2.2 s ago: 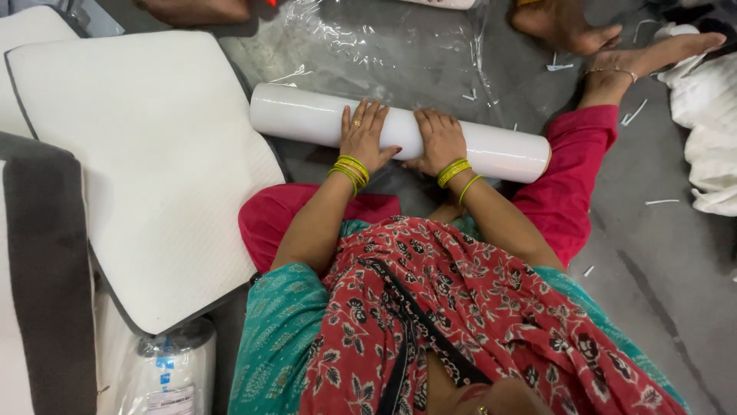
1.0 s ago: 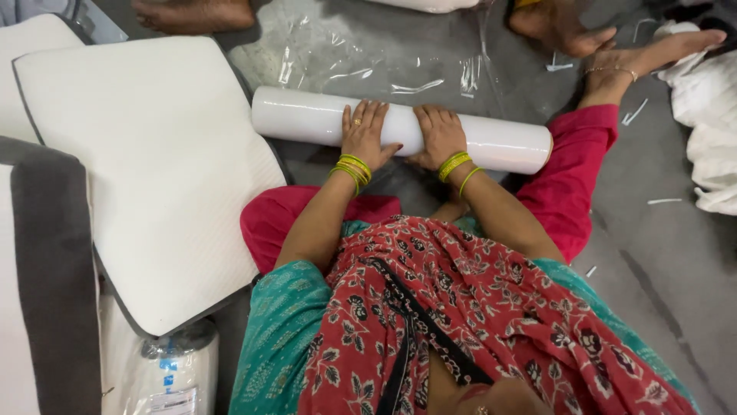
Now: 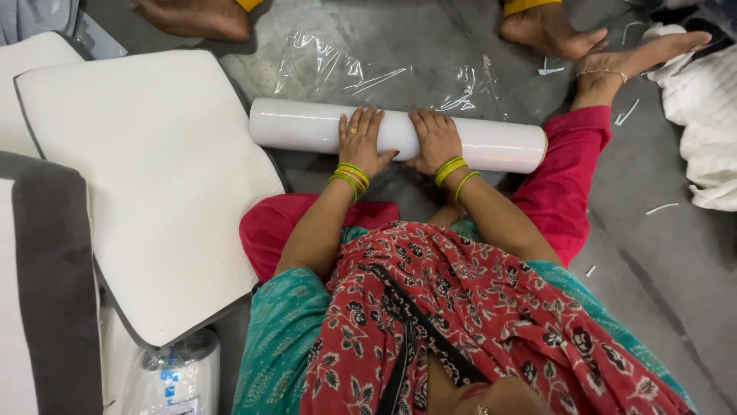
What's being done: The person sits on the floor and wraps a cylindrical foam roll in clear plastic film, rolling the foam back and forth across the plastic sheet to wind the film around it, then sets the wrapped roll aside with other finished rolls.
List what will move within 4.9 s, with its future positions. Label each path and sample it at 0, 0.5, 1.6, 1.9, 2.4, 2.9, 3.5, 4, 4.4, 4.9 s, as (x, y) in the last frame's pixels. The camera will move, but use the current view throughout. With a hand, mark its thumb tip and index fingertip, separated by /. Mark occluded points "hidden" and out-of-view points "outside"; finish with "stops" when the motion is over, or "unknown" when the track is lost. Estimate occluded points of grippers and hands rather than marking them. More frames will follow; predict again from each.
roll of clear plastic film: (397, 135) (394, 134) (411, 127) (410, 128) (430, 118) (432, 163) (419, 151) (420, 142) (425, 127) (421, 127)
thick white foam cushion with grey sides: (35, 282) (35, 282) (35, 282) (35, 282) (35, 282) (35, 282) (35, 282) (35, 282) outside (12, 120)
left hand: (396, 152)/(380, 111) (390, 148)/(371, 105) (292, 89)/(255, 91) (275, 85)/(265, 110) (222, 119)/(233, 139) (182, 184)/(214, 166) (271, 131)/(268, 126) (294, 130)/(266, 125) (39, 276)/(91, 229) (15, 111)/(39, 106)
right hand: (407, 165)/(411, 112) (407, 171)/(407, 109) (528, 119)/(553, 130) (536, 129)/(546, 142) (632, 136)/(621, 157) (673, 190)/(657, 197) (563, 147)/(576, 155) (527, 145)/(572, 147) (527, 137)/(570, 138) (532, 135)/(576, 136)

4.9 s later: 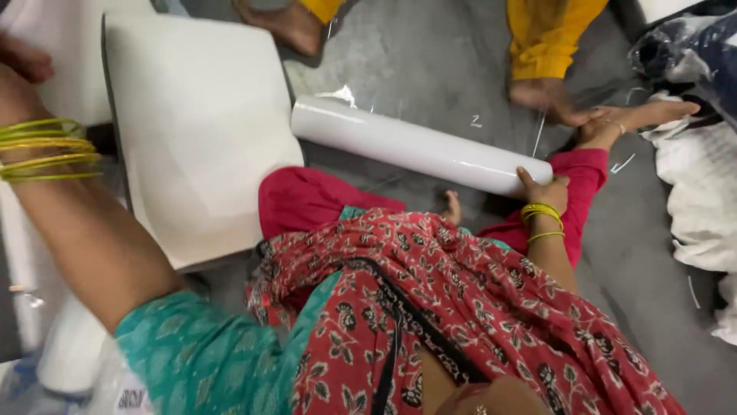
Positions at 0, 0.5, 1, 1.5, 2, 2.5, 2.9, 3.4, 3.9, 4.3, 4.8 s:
roll of clear plastic film: (420, 146) (416, 152) (406, 151) (405, 149) (406, 152) (410, 144) (411, 140) (420, 133) stops
thick white foam cushion with grey sides: (46, 58) (257, 22) outside (444, 14) outside (425, 1) stops
right hand: (518, 170)/(558, 178) (517, 172)/(555, 180) (511, 168)/(551, 173) (510, 171)/(547, 177) (511, 172)/(549, 178) (512, 166)/(550, 172) stops

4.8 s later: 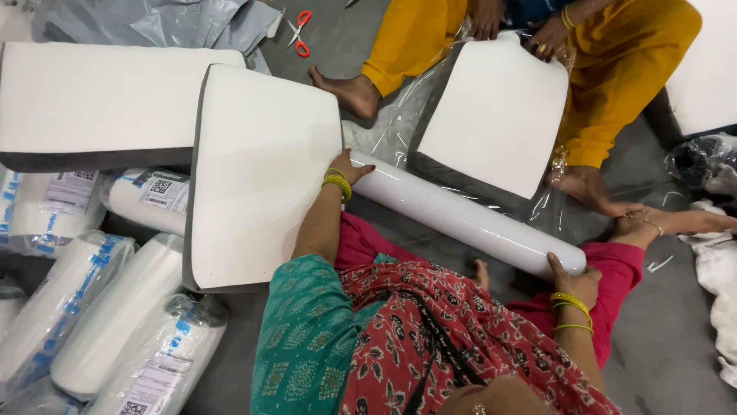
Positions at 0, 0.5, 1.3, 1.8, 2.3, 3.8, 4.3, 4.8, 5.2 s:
roll of clear plastic film: (463, 214) (463, 215) (463, 215) (464, 215) (465, 210) (453, 221) (444, 228) (447, 232) (450, 233)
wide white foam cushion with grey edging: (263, 175) (263, 175) (263, 175) (263, 175) (263, 175) (238, 193) (224, 189) stops
left hand: (373, 168)/(346, 148) (374, 168)/(347, 148) (373, 168)/(347, 148) (373, 168)/(347, 147) (373, 167)/(348, 146) (319, 201)/(327, 169) (357, 166)/(337, 128) (433, 223)/(423, 188) (433, 224)/(420, 191)
right hand: (548, 256)/(588, 270) (547, 256)/(588, 271) (547, 256)/(587, 271) (547, 256)/(588, 271) (550, 255)/(590, 267) (492, 263)/(522, 232) (487, 275)/(520, 236) (493, 236)/(520, 223) (483, 239)/(516, 216)

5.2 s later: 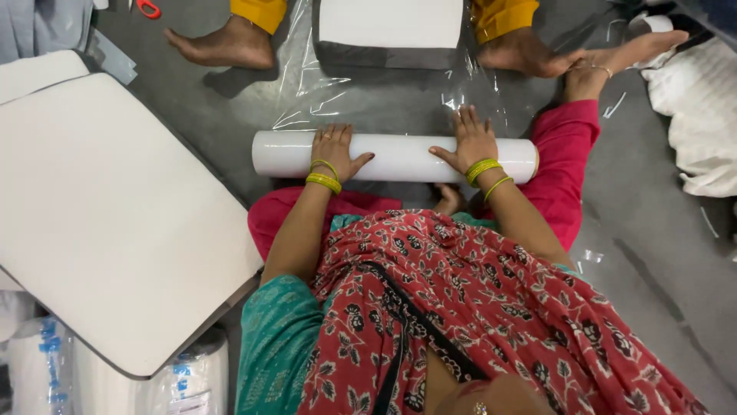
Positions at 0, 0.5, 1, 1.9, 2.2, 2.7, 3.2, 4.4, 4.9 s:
roll of clear plastic film: (395, 157) (394, 154) (392, 154) (392, 156) (391, 156) (391, 157) (391, 156) (386, 120) (378, 114)
left hand: (372, 155)/(347, 123) (372, 154)/(345, 120) (381, 151)/(355, 110) (384, 155)/(359, 120) (384, 155)/(359, 121) (384, 155)/(358, 121) (385, 155)/(359, 121) (389, 181)/(367, 123) (396, 127)/(365, 81)
right hand: (430, 151)/(458, 110) (430, 148)/(452, 119) (429, 149)/(449, 124) (428, 151)/(449, 126) (428, 151)/(448, 126) (428, 152)/(450, 126) (427, 152)/(449, 128) (409, 126)/(431, 95) (406, 142)/(423, 107)

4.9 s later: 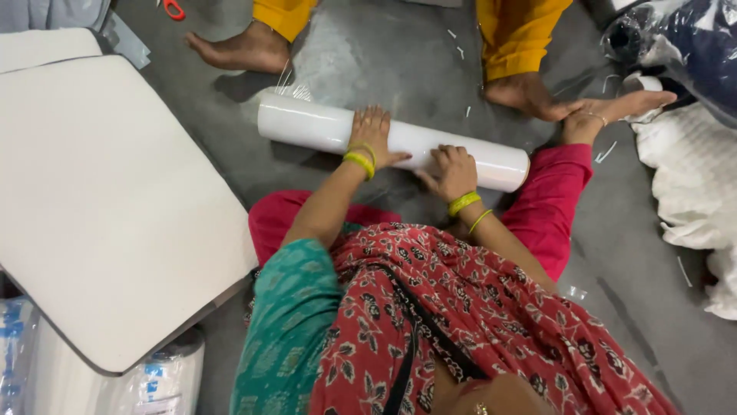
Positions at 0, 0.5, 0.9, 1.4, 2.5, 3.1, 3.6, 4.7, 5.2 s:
roll of clear plastic film: (393, 142) (397, 168) (395, 172) stops
left hand: (409, 155)/(384, 110) (395, 188)/(383, 147) (398, 177)/(378, 140) (399, 181)/(380, 144) (398, 179)/(379, 141) (398, 180)/(380, 142) (398, 181)/(380, 143) (399, 179)/(380, 141) (400, 184)/(382, 147)
right hand: (417, 171)/(436, 141) (408, 175)/(430, 143) (407, 186)/(427, 154) (405, 195)/(427, 144) (404, 190)/(424, 146) (403, 191)/(423, 148) (404, 192)/(424, 148) (405, 190)/(425, 150) (406, 195)/(425, 156)

